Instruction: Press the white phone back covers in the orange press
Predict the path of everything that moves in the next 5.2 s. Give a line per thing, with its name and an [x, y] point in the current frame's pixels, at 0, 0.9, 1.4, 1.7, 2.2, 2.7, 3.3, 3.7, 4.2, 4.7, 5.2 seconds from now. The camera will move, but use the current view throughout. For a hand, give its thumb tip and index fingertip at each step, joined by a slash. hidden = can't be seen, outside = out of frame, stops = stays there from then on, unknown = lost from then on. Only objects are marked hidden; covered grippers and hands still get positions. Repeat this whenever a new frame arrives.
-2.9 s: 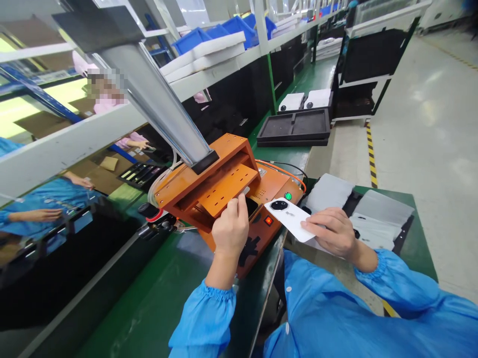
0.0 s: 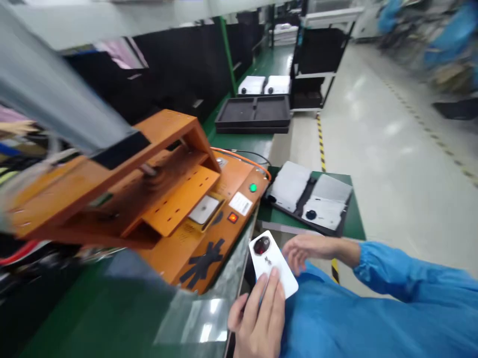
white phone back cover: [273, 266] [318, 215] [300, 232] [300, 232] hidden hidden hidden hidden hidden hidden hidden
clear plastic film piece: hidden hidden [197, 320] [169, 320] [161, 325] [171, 327] [192, 336] [199, 340] outside [142, 353] outside
left hand: [275, 303]/[284, 289] [273, 313]/[275, 302] [198, 355]/[196, 337] [173, 330]/[164, 320] [172, 336]/[171, 323] [189, 338]/[168, 319] outside unknown
right hand: [292, 243]/[290, 267] [322, 215]/[321, 210] [215, 325]/[208, 332] [185, 326]/[174, 333] [172, 321]/[170, 329] [175, 328]/[170, 329] [210, 321]/[201, 332] [208, 325]/[203, 333] outside [143, 339]/[149, 341] outside

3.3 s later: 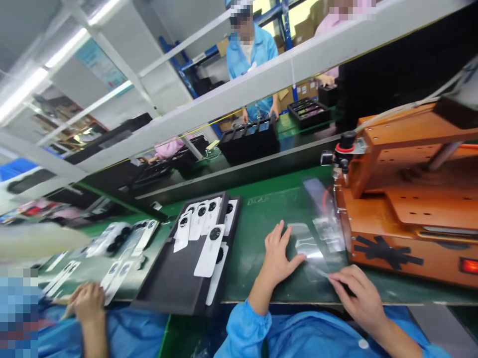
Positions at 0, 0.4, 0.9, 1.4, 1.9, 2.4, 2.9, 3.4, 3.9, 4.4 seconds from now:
white phone back cover: [209, 251] [210, 248] [280, 269] [287, 267] [298, 266] [298, 267] [298, 265] [298, 265] [298, 266] [292, 263]
clear plastic film piece: [321, 271] [323, 279] [311, 257] [299, 239] [287, 247] [286, 248] [290, 244] [296, 245] [307, 266] [320, 274]
left hand: [300, 255]/[291, 230] [217, 243]/[206, 246] [266, 260]/[264, 259] [291, 288]/[281, 267] [310, 299]/[307, 283] [310, 301]/[308, 283] [310, 300]/[307, 283] [310, 299]/[307, 282] [310, 301]/[307, 282] [290, 291]/[291, 273]
right hand: [335, 282]/[330, 279] [333, 283]/[331, 282] [315, 265]/[315, 270] [304, 235]/[304, 239] [293, 241]/[292, 245] [290, 246]/[291, 251] [299, 239]/[298, 243] [304, 239]/[303, 242] [317, 270]/[316, 274] [336, 277]/[331, 279]

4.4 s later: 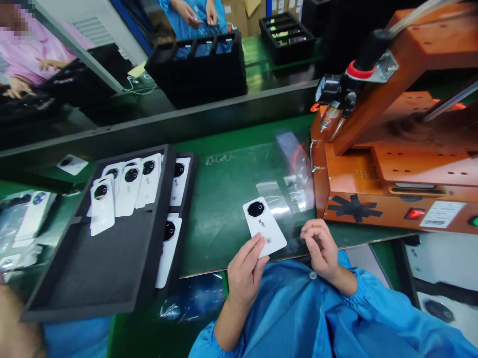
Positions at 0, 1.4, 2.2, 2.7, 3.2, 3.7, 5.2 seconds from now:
white phone back cover: [264, 227] [271, 223] [274, 230] [274, 231] [274, 231] [274, 231] [222, 189]
clear plastic film piece: [294, 237] hidden [289, 241] [281, 241] [267, 212] [268, 213] hidden
left hand: [263, 256]/[265, 239] [282, 266]/[285, 256] [263, 249]/[262, 236] [262, 243]/[258, 224] [263, 245]/[259, 230] [263, 244]/[260, 226] [221, 211]/[225, 199]
right hand: [310, 238]/[306, 240] [313, 235]/[309, 240] [306, 239]/[304, 240] [294, 238]/[291, 241] [274, 215]/[274, 218] [279, 212]/[278, 214] [293, 211]/[293, 213]

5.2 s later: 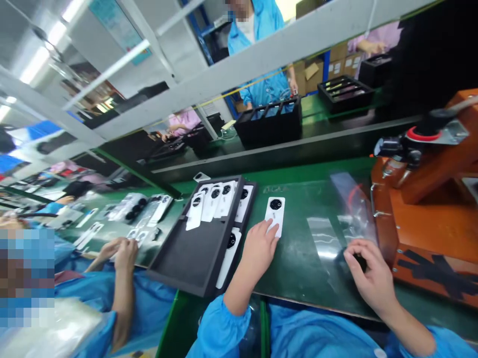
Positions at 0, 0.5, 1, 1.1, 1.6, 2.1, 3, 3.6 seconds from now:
white phone back cover: [195, 211] [220, 220] [246, 229] [285, 257] [309, 275] [318, 273] stops
right hand: [347, 254]/[348, 257] [344, 258]/[344, 258] [344, 252]/[344, 258] [342, 247]/[342, 255] [337, 239]/[336, 244] [313, 250]/[313, 255] [316, 247]/[315, 250] [315, 247]/[316, 251]

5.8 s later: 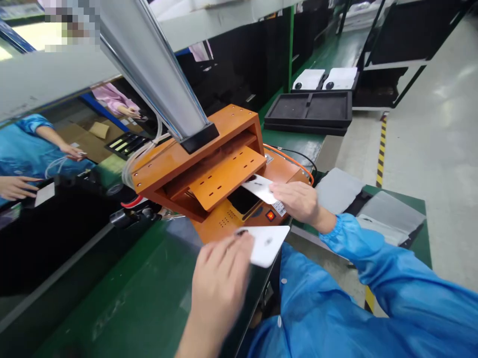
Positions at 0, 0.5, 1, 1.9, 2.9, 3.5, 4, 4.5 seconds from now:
white phone back cover: [261, 244] [269, 297] [271, 289] [324, 302] [373, 240] [370, 246] [364, 244] [370, 234]
white phone back cover: [261, 189] [241, 195] [240, 199] [249, 204] stops
left hand: [244, 256]/[254, 239] [254, 310]/[266, 305] [259, 293]/[264, 304] [315, 313]/[328, 303] [361, 240]/[360, 230] [363, 221]/[355, 217] [349, 221]/[347, 218] [358, 222]/[352, 217]
right hand: [279, 199]/[269, 199] [248, 200]/[247, 204] [256, 201]/[246, 201] [318, 260]/[312, 284] [372, 251]/[398, 233] [371, 259]/[398, 237] [369, 253]/[379, 241] [373, 244]/[380, 234]

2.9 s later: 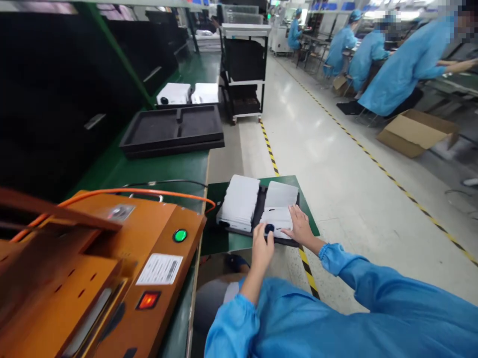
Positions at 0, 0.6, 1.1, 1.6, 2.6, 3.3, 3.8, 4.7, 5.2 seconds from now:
left hand: [268, 233]/[266, 223] [269, 210]/[265, 208] [260, 216]/[259, 212] [266, 214]/[262, 210] outside outside outside outside unknown
right hand: [283, 230]/[289, 208] [286, 235]/[291, 209] [283, 233]/[284, 219] [282, 224]/[283, 213] [242, 293]/[226, 297] outside outside outside outside

